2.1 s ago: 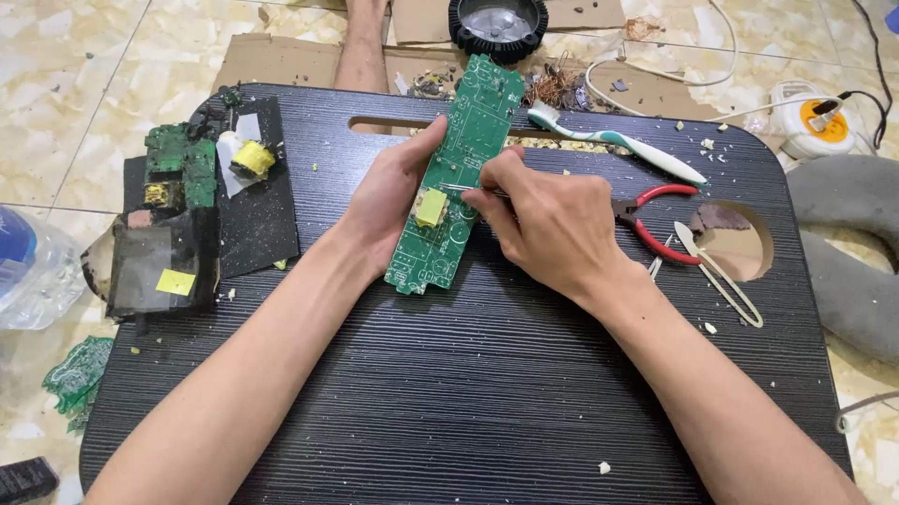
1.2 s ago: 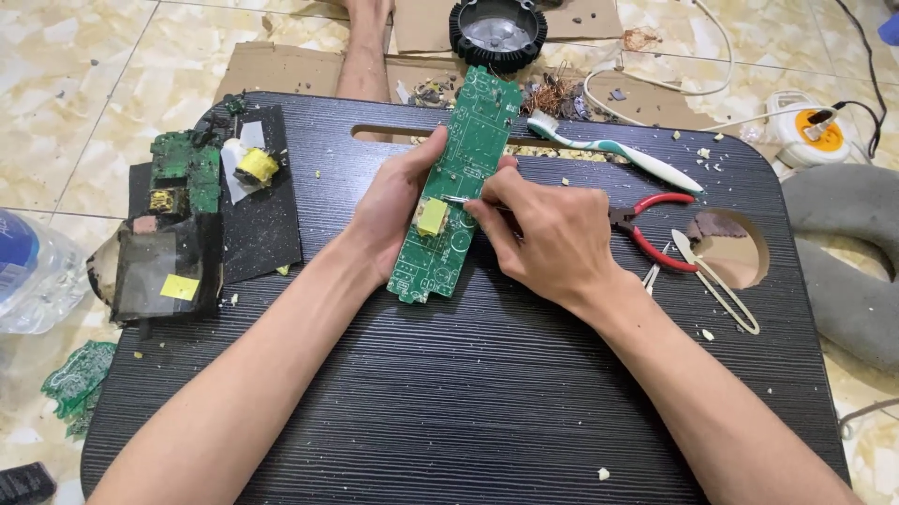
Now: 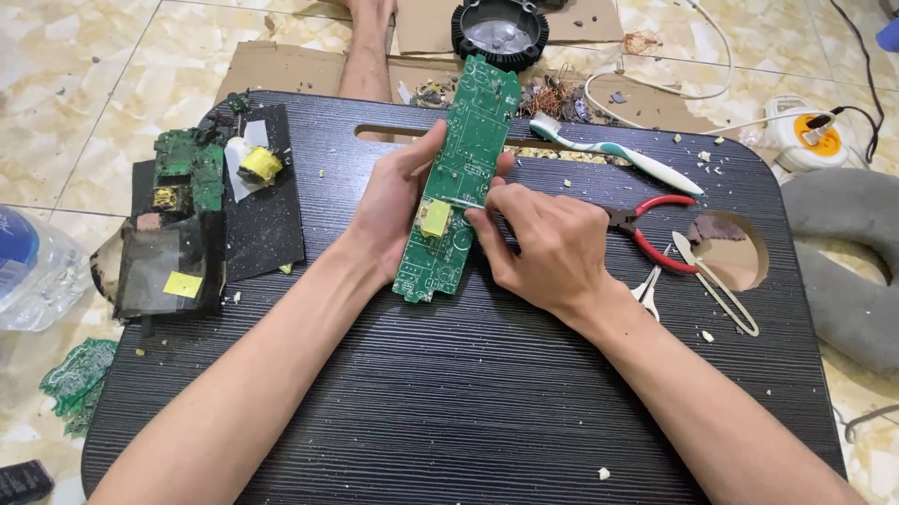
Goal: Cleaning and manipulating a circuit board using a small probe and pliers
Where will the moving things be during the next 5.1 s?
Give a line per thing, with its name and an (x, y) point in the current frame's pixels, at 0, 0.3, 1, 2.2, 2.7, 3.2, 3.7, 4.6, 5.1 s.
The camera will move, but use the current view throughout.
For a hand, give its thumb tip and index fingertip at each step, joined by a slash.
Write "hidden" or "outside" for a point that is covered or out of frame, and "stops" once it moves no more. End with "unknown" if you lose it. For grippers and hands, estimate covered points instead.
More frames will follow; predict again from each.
left hand: (442, 123)/(498, 130) (442, 121)/(498, 125) (439, 119)/(492, 143) (437, 119)/(487, 141) (432, 121)/(485, 145) (434, 110)/(493, 140) (428, 115)/(487, 139) (429, 111)/(484, 134) (437, 104)/(494, 134)

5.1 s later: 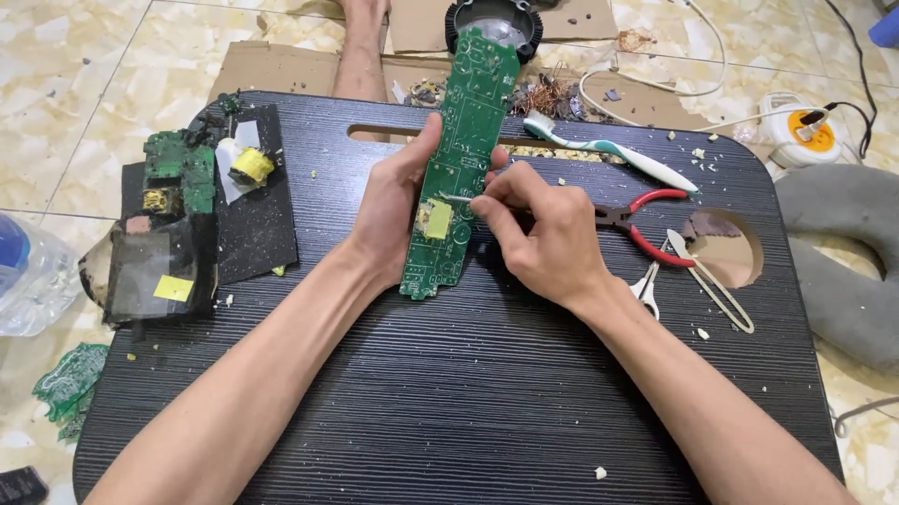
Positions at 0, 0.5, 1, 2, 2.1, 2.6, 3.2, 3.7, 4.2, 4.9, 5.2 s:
long green circuit board with yellow transformer: (459, 167) (451, 185) (460, 178) (454, 178) (455, 178) (455, 177) (454, 179) (453, 183) (443, 165) (459, 177) (463, 175)
thin metal tweezers (probe): (480, 201) (472, 211) (484, 205) (496, 201) (495, 202) (486, 200) (474, 207) (472, 212) (538, 185) (475, 205) (478, 204)
left hand: (433, 105)/(490, 134) (431, 119)/(483, 138) (436, 113)/(487, 137) (427, 113)/(479, 137) (430, 113)/(480, 135) (431, 110)/(483, 135) (431, 113)/(483, 135) (429, 118)/(483, 138) (406, 105)/(462, 119) (438, 114)/(491, 145) (440, 119)/(490, 141)
right hand: (478, 196)/(488, 203) (482, 206)/(483, 225) (484, 197)/(497, 204) (481, 195)/(496, 197) (480, 197)/(494, 200) (481, 195)/(491, 202) (485, 205)/(487, 220) (481, 209)/(484, 219) (520, 174)/(538, 178) (476, 206)/(482, 212) (475, 203)/(484, 212)

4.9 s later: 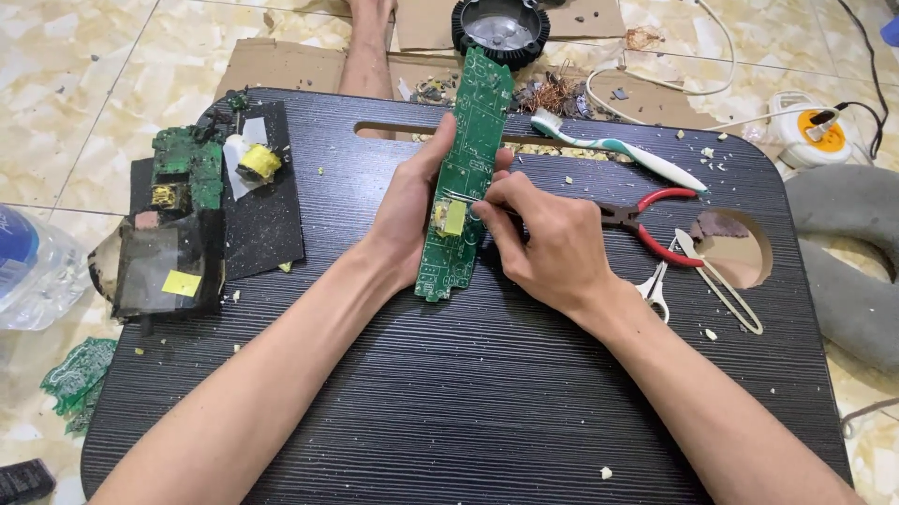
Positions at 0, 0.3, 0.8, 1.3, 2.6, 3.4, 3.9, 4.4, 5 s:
right hand: (481, 203)/(487, 209) (481, 201)/(489, 210) (484, 208)/(483, 221) (485, 204)/(472, 211) (482, 208)/(468, 214) (482, 210)/(484, 210) (480, 205)/(480, 205) (482, 208)/(474, 210) (485, 211)/(480, 212)

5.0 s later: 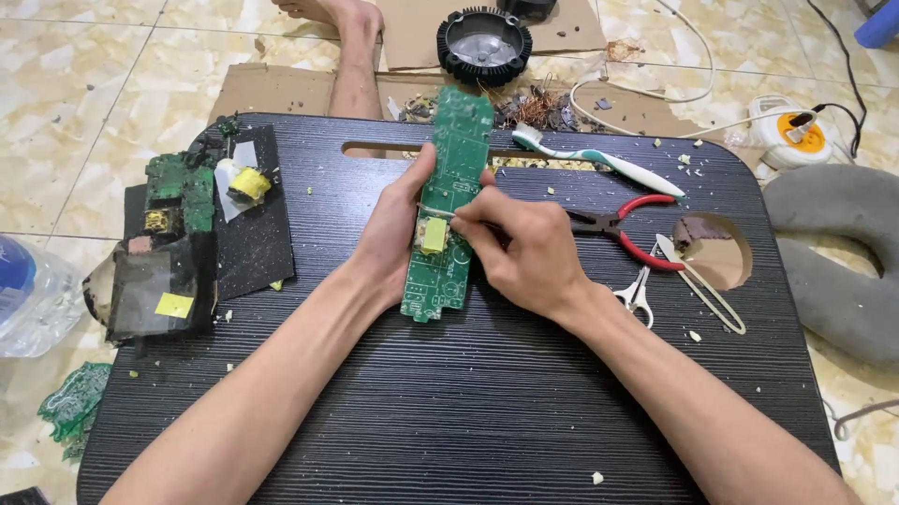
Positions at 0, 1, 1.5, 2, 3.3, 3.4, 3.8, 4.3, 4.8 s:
long green circuit board with yellow transformer: (449, 202) (448, 205) (450, 192) (449, 191) (446, 192) (446, 192) (445, 191) (441, 184) (436, 193)
thin metal tweezers (probe): (455, 216) (451, 215) (457, 208) (460, 207) (461, 207) (460, 207) (466, 200) (471, 194) (461, 200)
left hand: (424, 136)/(480, 155) (424, 138)/(480, 164) (422, 129)/(480, 151) (422, 128)/(475, 148) (420, 130)/(471, 149) (417, 130)/(470, 150) (420, 127)/(470, 150) (409, 123)/(464, 143) (399, 132)/(471, 133)
right hand: (465, 221)/(460, 223) (468, 213)/(455, 221) (459, 213)/(460, 214) (460, 207)/(463, 211) (457, 206)/(465, 209) (461, 213)/(468, 219) (459, 203)/(469, 204) (459, 198)/(472, 192) (458, 202)/(467, 203)

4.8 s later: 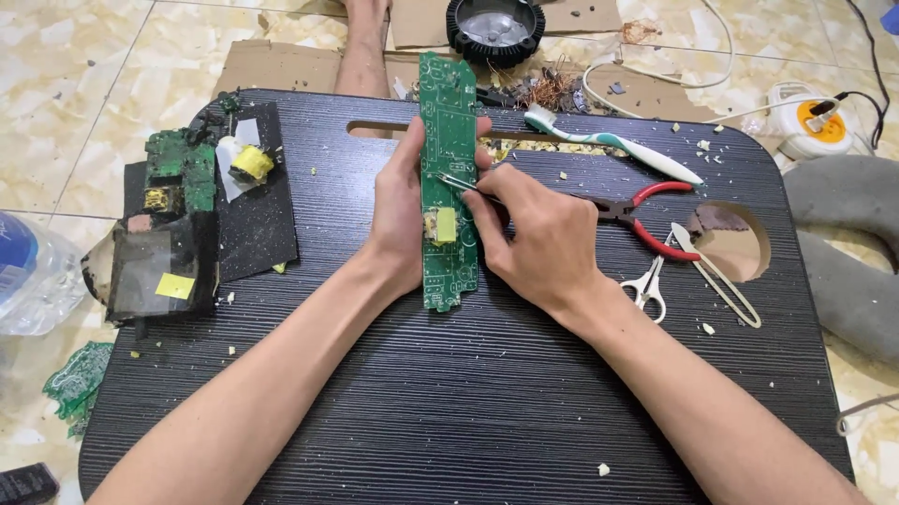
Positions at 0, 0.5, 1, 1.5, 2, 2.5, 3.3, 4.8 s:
long green circuit board with yellow transformer: (449, 181) (446, 176) (450, 182) (451, 185) (449, 203) (456, 196) (460, 191) (456, 180)
right hand: (471, 192)/(481, 193) (470, 188)/(477, 194) (473, 195)/(479, 201) (480, 195)/(487, 197) (482, 198)/(485, 225) (485, 203)/(491, 208) (485, 198)/(491, 206) (483, 197)/(489, 198)

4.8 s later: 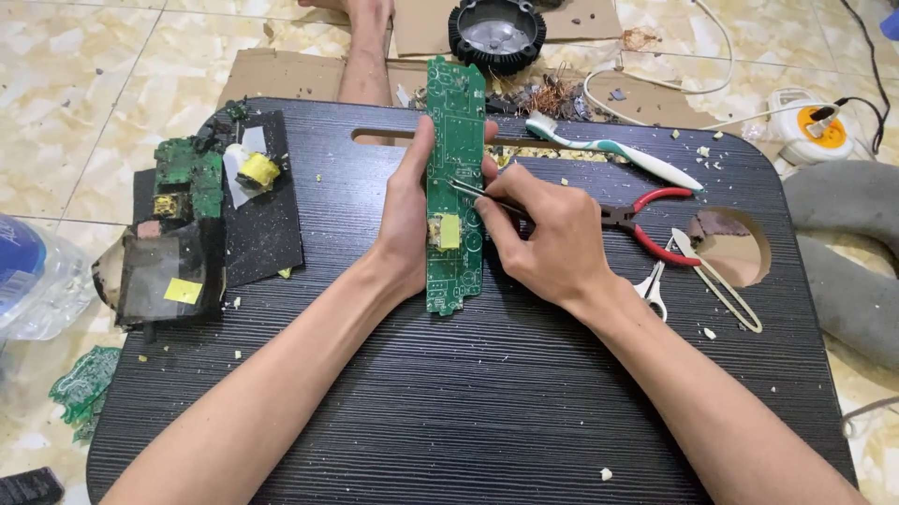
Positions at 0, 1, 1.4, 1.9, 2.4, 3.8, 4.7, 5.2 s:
long green circuit board with yellow transformer: (455, 185) (449, 191) (453, 199) (452, 199) (451, 203) (447, 200) (449, 203) (450, 207)
thin metal tweezers (probe): (487, 196) (473, 193) (469, 197) (466, 198) (466, 206) (461, 204) (469, 203) (467, 200)
left hand: (418, 115)/(497, 122) (408, 120)/(482, 132) (415, 121)/(493, 126) (411, 121)/(496, 129) (409, 123)/(495, 128) (412, 123)/(491, 135) stops
right hand: (482, 202)/(488, 202) (473, 198)/(477, 192) (458, 203)/(468, 194) (459, 198)/(472, 204) (455, 205)/(473, 217) (450, 203)/(467, 210) stops

